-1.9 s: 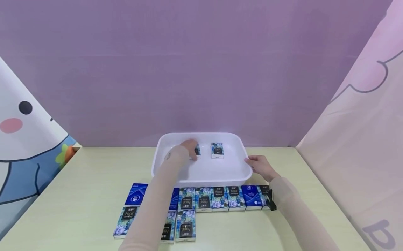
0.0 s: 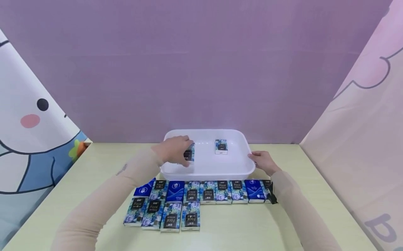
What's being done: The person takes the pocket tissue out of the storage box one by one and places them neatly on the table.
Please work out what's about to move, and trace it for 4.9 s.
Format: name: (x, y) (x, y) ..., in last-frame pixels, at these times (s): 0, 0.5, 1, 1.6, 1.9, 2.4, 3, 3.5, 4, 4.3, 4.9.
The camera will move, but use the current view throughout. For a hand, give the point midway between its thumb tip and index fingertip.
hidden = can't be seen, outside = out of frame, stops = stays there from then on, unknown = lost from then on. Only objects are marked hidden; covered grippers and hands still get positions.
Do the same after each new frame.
blue floral tissue pack with black label: (189, 153) (194, 171) (202, 196) (211, 215) (216, 223) (214, 224) (214, 221) (212, 216) stops
left hand: (191, 154) (197, 173) (205, 196) (214, 215) (219, 224) (217, 226) (213, 223) (212, 220) stops

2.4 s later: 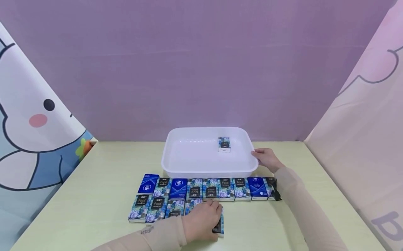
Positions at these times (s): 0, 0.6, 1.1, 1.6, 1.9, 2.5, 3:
blue floral tissue pack with black label: (217, 222) (217, 218) (215, 214) (215, 213) stops
left hand: (219, 223) (216, 221) (215, 217) (214, 216) (214, 217) (214, 216) (206, 195)

